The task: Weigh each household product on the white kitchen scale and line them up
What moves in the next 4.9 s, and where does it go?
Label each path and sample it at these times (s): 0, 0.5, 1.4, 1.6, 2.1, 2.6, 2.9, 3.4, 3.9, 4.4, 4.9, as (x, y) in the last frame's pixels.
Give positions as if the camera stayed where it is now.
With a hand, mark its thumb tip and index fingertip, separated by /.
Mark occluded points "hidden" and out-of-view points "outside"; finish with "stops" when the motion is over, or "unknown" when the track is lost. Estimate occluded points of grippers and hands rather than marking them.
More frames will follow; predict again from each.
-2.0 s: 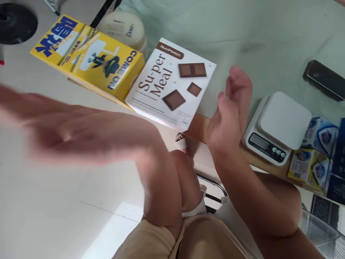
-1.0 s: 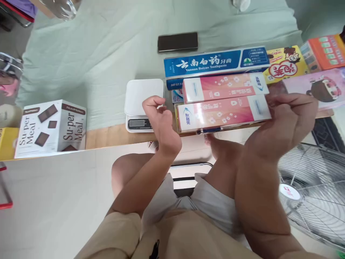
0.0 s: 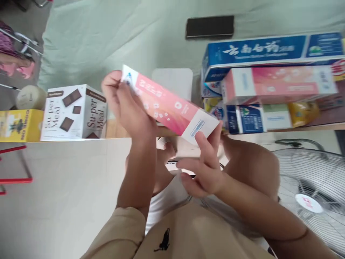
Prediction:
pink toothpaste box: (168, 105) (167, 84) (167, 84) (167, 84) (156, 83) (120, 100) (112, 120) (109, 113) (112, 115) (109, 113) (108, 110)
left hand: (124, 83)/(124, 85) (129, 69)/(135, 66) (130, 83)/(127, 73) (131, 82)/(129, 71) (130, 80)/(123, 70) (109, 95)/(78, 68) (80, 102)/(61, 83) (11, 119)/(24, 104) (13, 117)/(26, 107) (13, 118)/(30, 108) outside
right hand: (188, 166)/(178, 167) (172, 128)/(168, 123) (181, 135)/(182, 124) (181, 133)/(183, 121) (175, 139)/(173, 123) (144, 144)/(151, 116) (118, 141)/(129, 116) (115, 139)/(116, 117) (121, 143)/(111, 121) (117, 140)/(109, 121) (111, 149)/(97, 132)

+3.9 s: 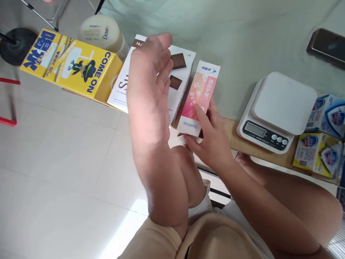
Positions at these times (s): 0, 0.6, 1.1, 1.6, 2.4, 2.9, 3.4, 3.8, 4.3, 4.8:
pink toothpaste box: (199, 99) (196, 95) (195, 92) stops
pink toothpaste box: outside outside outside outside outside (300, 96) (321, 95) (321, 95) (310, 95) (313, 96)
right hand: (187, 135)/(191, 105) (181, 129)/(188, 105) (208, 148)/(216, 121) unknown

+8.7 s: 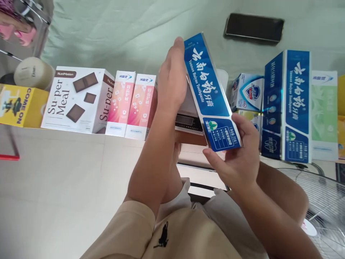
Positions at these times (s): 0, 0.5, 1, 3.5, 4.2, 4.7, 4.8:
blue Yunnan Baiyao toothpaste box: (211, 94) (206, 85) (203, 83) (170, 96) (157, 96) (160, 96) (159, 96)
right hand: (199, 153)/(229, 116) (196, 140)/(216, 107) unknown

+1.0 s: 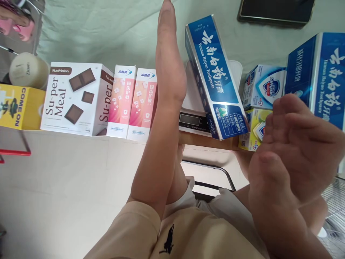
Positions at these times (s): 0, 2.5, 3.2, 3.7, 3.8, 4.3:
blue Yunnan Baiyao toothpaste box: (216, 79) (177, 96) (161, 96) (164, 95) (164, 95) (166, 98)
left hand: (125, 5)/outside (106, 21)/(157, 17) (90, 34)/(155, 16) (81, 35)/(141, 43) (85, 37)/(136, 52) (101, 42)/(146, 63)

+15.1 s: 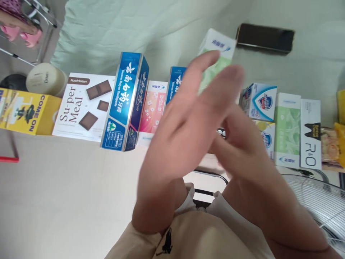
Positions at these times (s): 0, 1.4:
green toothpaste box: (216, 61) (139, 106)
left hand: (223, 61)/(219, 54) (92, 87)/(114, 89)

